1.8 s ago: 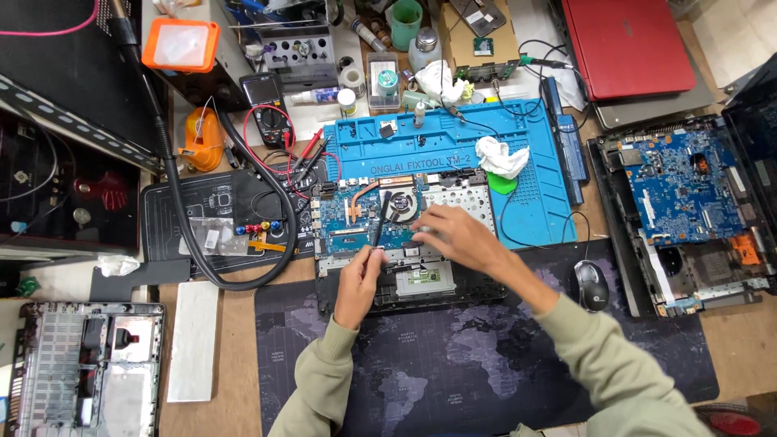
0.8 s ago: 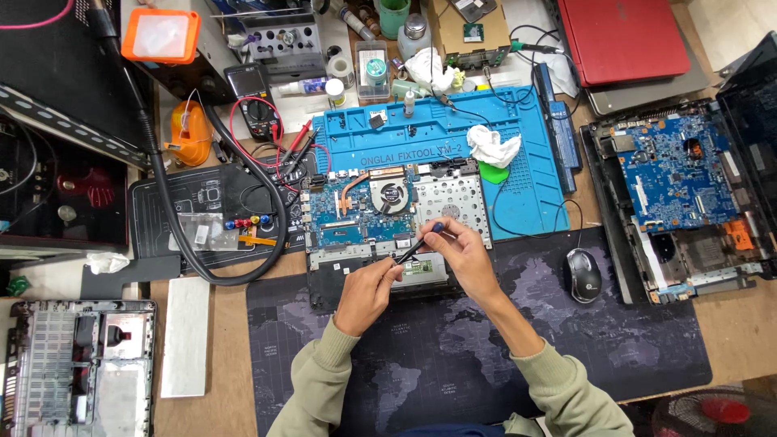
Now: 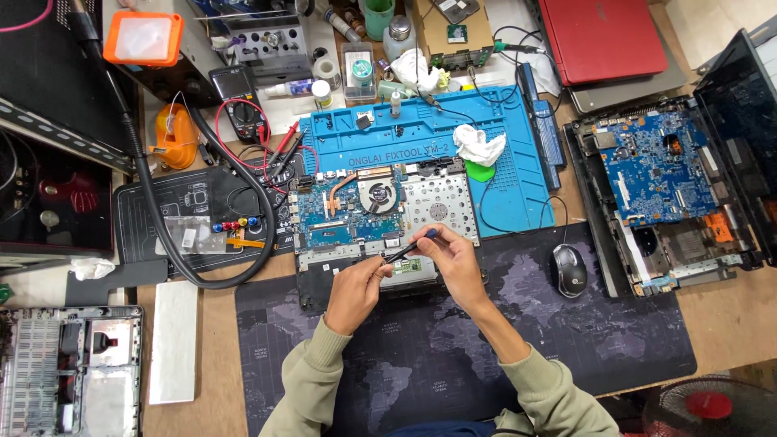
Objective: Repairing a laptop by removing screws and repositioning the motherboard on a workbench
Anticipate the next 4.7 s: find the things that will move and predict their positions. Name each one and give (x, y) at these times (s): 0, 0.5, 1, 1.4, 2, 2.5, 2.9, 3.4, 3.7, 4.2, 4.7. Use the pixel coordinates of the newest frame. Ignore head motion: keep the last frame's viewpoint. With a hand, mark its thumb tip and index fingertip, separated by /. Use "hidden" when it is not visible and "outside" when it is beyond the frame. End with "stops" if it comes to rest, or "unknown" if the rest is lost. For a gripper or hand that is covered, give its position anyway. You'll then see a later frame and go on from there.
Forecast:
black screwdriver with blue cap: (408, 249) (403, 232) (385, 163) (281, 130) (231, 72) (228, 67) (226, 63) (224, 61) (217, 54) (221, 59) hidden
left hand: (389, 263)/(387, 280) (365, 252)/(366, 261) (289, 211)/(295, 218) (305, 195)/(303, 181) stops
right hand: (418, 238)/(414, 237) (421, 220)/(418, 215) (402, 166)/(407, 150) (294, 137)/(282, 122) (234, 84)/(220, 62) (231, 77)/(216, 57) (230, 71)/(216, 51) (227, 69)/(213, 51) (225, 63)/(213, 49) (229, 64)/(211, 48) (232, 60)/(222, 63)

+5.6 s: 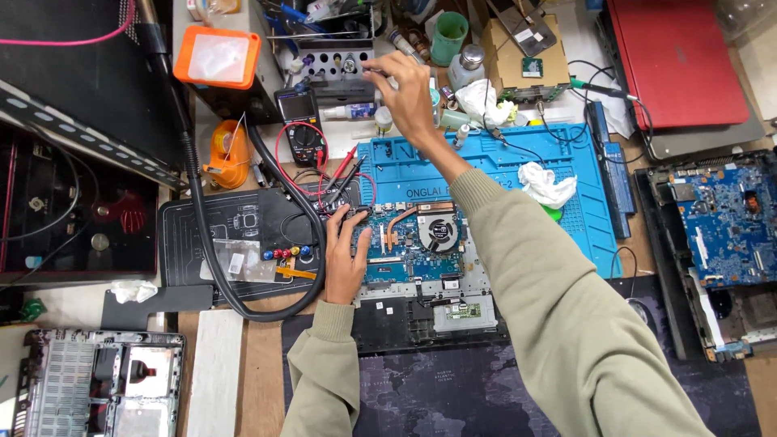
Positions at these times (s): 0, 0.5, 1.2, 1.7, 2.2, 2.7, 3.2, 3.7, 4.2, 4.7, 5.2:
open laptop with blue motherboard and cooling fan: (437, 274) (437, 274) (446, 274) (445, 273) (455, 285) (457, 292) (452, 303) (454, 308) stops
metal tweezers: (376, 72) (454, 104) (549, 238) (549, 245) (548, 227) (508, 188) (496, 196) (485, 196) (497, 199) (497, 201) (471, 198)
left hand: (366, 231)/(367, 214) (368, 232)/(365, 213) (380, 274)/(370, 251) (366, 267)/(363, 250) (384, 299)/(383, 280) (391, 352)/(391, 352) (385, 369)/(385, 372) (394, 383)/(392, 379) (414, 367)/(410, 328) (412, 243)/(389, 220) (414, 214)/(413, 213)
right hand: (364, 73)/(362, 65) (451, 114)/(447, 107) (539, 235)/(534, 233) (544, 242)/(536, 246) (542, 224)/(539, 245) (500, 185)/(512, 207) (486, 194)/(504, 216) (475, 195)/(493, 216) (497, 200)/(494, 175) (478, 204)/(466, 194) (466, 198)/(460, 191)

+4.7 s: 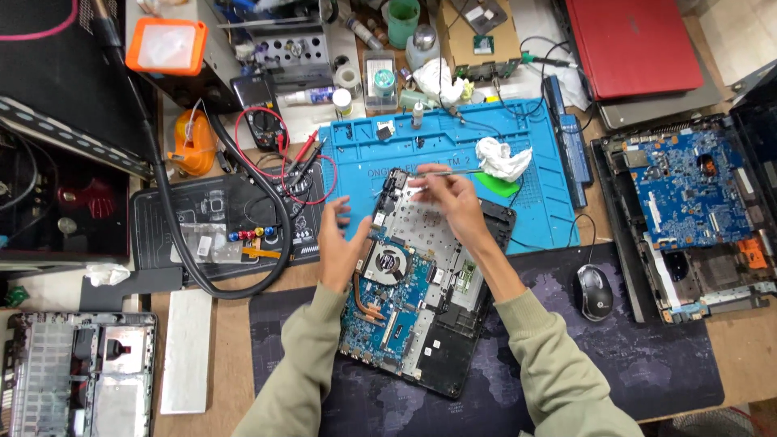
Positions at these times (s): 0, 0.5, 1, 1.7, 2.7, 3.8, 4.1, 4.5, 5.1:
metal tweezers: (447, 174) (424, 172) (428, 175) (421, 177) (430, 175) (426, 177) stops
left hand: (370, 219)/(348, 199) (375, 193)/(374, 192) (373, 194)/(373, 196) (374, 196)/(372, 194) (376, 195)/(370, 204) (381, 201)/(378, 207) stops
right hand: (428, 176)/(418, 169) (419, 173)/(414, 166) (407, 183)/(406, 176) (408, 182)/(408, 175) (410, 183)/(408, 175) (407, 184)/(406, 175) (408, 184)/(405, 178) (405, 186)/(402, 181) (405, 189)/(404, 185)

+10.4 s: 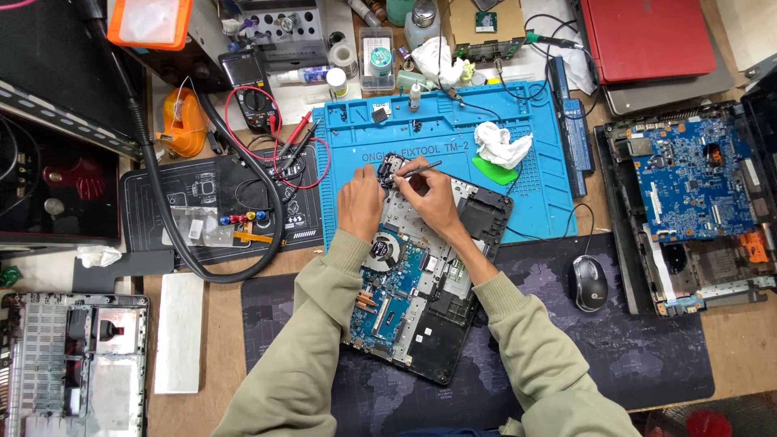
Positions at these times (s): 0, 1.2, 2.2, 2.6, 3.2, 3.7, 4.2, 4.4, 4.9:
metal tweezers: (416, 171) (414, 172) (414, 172) (415, 171) (418, 167) (436, 169) (435, 189) stops
left hand: (373, 186)/(372, 179) (374, 185)/(374, 192) (373, 184)/(370, 192) (378, 184)/(375, 194) (354, 167)/(356, 185) (371, 206)/(363, 192) stops
right hand: (396, 177)/(394, 175) (395, 179)/(393, 176) (395, 179)/(395, 176) (395, 179)/(395, 177) (398, 177)/(397, 172) (425, 171)/(429, 163) (428, 188)/(424, 187) (427, 190)/(427, 189) (421, 190)/(423, 187)

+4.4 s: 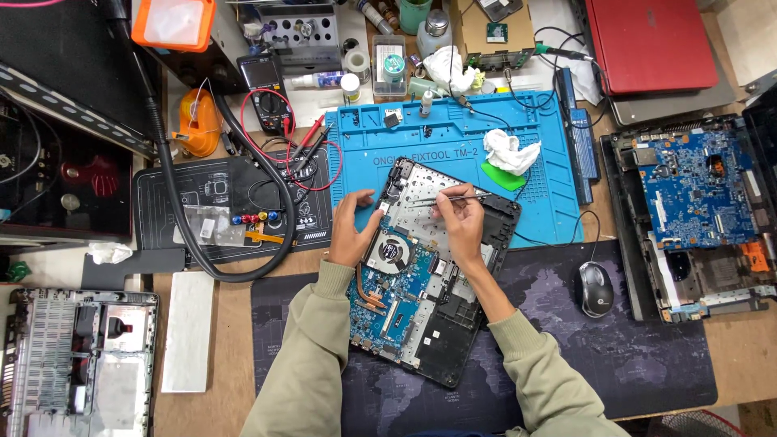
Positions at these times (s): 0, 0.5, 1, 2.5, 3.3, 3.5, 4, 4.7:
metal tweezers: (449, 200) (447, 198) (437, 181) (449, 176) stops
left hand: (380, 210)/(374, 193) (379, 212)/(374, 193) (378, 210)/(374, 192) (395, 204)/(391, 201) (395, 198)/(392, 198) (397, 197)/(392, 196) (397, 197)/(393, 198) (388, 200)/(385, 204)
right hand: (439, 195)/(440, 194) (434, 195)/(435, 192) (444, 194)/(432, 179) (452, 190)/(445, 169) stops

